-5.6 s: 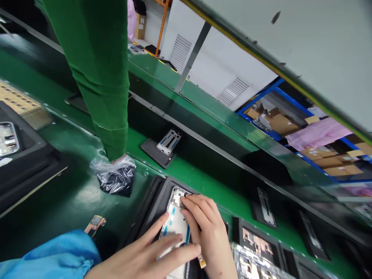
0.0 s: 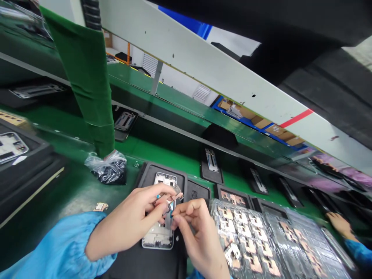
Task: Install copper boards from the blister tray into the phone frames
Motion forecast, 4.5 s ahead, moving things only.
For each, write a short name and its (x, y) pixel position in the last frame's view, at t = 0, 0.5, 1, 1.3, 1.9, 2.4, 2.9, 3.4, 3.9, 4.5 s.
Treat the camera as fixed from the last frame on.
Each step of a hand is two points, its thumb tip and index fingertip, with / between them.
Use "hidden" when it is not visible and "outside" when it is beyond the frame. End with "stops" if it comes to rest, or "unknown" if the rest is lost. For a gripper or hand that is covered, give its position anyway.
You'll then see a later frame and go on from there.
copper circuit board: (171, 199) (174, 197) (175, 193) (174, 193) (174, 190) (174, 191) (173, 192) (175, 193) (175, 191) (179, 180)
left hand: (170, 201)/(177, 198) (172, 208)/(173, 218) (177, 202)/(177, 215) (168, 202)/(179, 193) (167, 201)/(179, 195) (167, 200)/(179, 194) (169, 201)/(182, 196) (172, 199)/(182, 189) (175, 197)/(181, 190) (169, 188)/(176, 189)
right hand: (179, 212)/(185, 217) (181, 213)/(184, 214) (178, 208)/(174, 215) (179, 205)/(174, 215) (174, 203)/(170, 211) (176, 203)/(171, 211) (175, 203)/(171, 208) (178, 203)/(172, 215) (182, 202)/(175, 214) (192, 194)/(196, 188)

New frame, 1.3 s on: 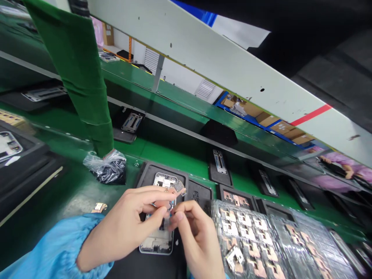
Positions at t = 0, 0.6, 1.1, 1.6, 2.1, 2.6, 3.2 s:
copper circuit board: (173, 195) (173, 193) (173, 193) (173, 195) (174, 196) (174, 194) (178, 183)
left hand: (167, 205)/(179, 196) (165, 205)/(179, 198) (166, 203)/(179, 197) (167, 205)/(181, 199) (171, 203)/(182, 192) (173, 201)/(181, 192) (168, 191)/(175, 193)
right hand: (178, 209)/(174, 219) (173, 207)/(169, 215) (175, 206)/(170, 214) (175, 207)/(171, 211) (178, 206)/(171, 219) (182, 206)/(174, 218) (192, 197)/(197, 191)

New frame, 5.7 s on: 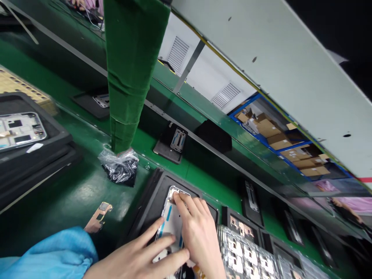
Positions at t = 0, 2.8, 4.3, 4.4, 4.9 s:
copper circuit board: hidden outside (185, 234) stops
left hand: (180, 276)/(199, 266) (210, 278)/(204, 237) (183, 227)/(181, 203) (184, 229)/(183, 205) (179, 230)/(179, 207)
right hand: (184, 206)/(173, 194) (241, 272)/(246, 274) (221, 248)/(214, 262) (211, 248)/(207, 261) (203, 252)/(199, 264)

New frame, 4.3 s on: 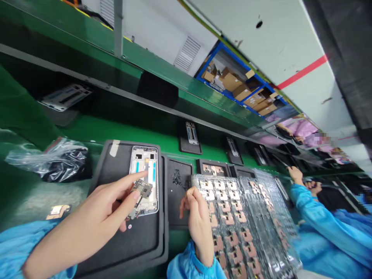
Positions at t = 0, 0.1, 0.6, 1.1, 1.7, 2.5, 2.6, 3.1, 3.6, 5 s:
copper circuit board: (139, 195) (140, 195) (141, 197) (144, 214) (144, 211) (142, 204) (143, 205) (144, 209) (149, 204) (136, 222)
left hand: (140, 191)/(143, 170) (141, 192)/(145, 171) (139, 195)/(143, 175) (142, 211)/(149, 223) (137, 213)/(154, 191) (142, 204)/(150, 185) (142, 203)/(150, 186) (140, 194)/(154, 186) (145, 211)/(154, 191) (134, 211)/(136, 233)
right hand: (189, 191)/(185, 203) (184, 194)/(182, 204) (181, 199)/(179, 209) (157, 214)/(156, 227) (152, 218)/(153, 232) (154, 214)/(155, 225) (160, 209)/(160, 221) (155, 211)/(156, 222) (160, 210)/(157, 220) (138, 240)/(135, 252)

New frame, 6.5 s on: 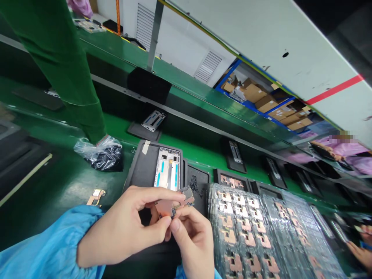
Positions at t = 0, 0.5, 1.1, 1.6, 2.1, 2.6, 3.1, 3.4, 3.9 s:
copper circuit board: (174, 205) (176, 210) (175, 209) (184, 211) (205, 206) (211, 170) (173, 157) (169, 155) (168, 155)
left hand: (166, 217)/(185, 201) (157, 221)/(192, 203) (165, 225)/(192, 196) (156, 230)/(176, 226) (196, 211)/(202, 216) (175, 171)/(176, 156) (172, 211)/(187, 198) (171, 203)/(190, 192) (170, 201)/(191, 192)
right hand: (168, 219)/(169, 221) (173, 216)/(172, 224) (178, 221)/(170, 225) (177, 228)/(173, 236) (210, 217)/(207, 221) (213, 177)/(214, 172) (176, 161)/(168, 156) (173, 159)/(166, 156) (176, 161)/(163, 153)

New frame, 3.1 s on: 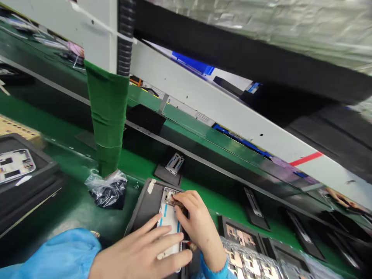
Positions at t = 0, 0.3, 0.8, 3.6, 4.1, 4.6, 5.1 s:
copper circuit board: hidden hidden hidden outside outside outside (169, 237)
left hand: (173, 273)/(189, 255) (173, 261)/(192, 247) (172, 258)/(193, 248) unknown
right hand: (178, 205)/(171, 200) (174, 203)/(168, 198) (177, 205)/(165, 194) outside/(243, 278) outside outside (190, 261)/(189, 272)

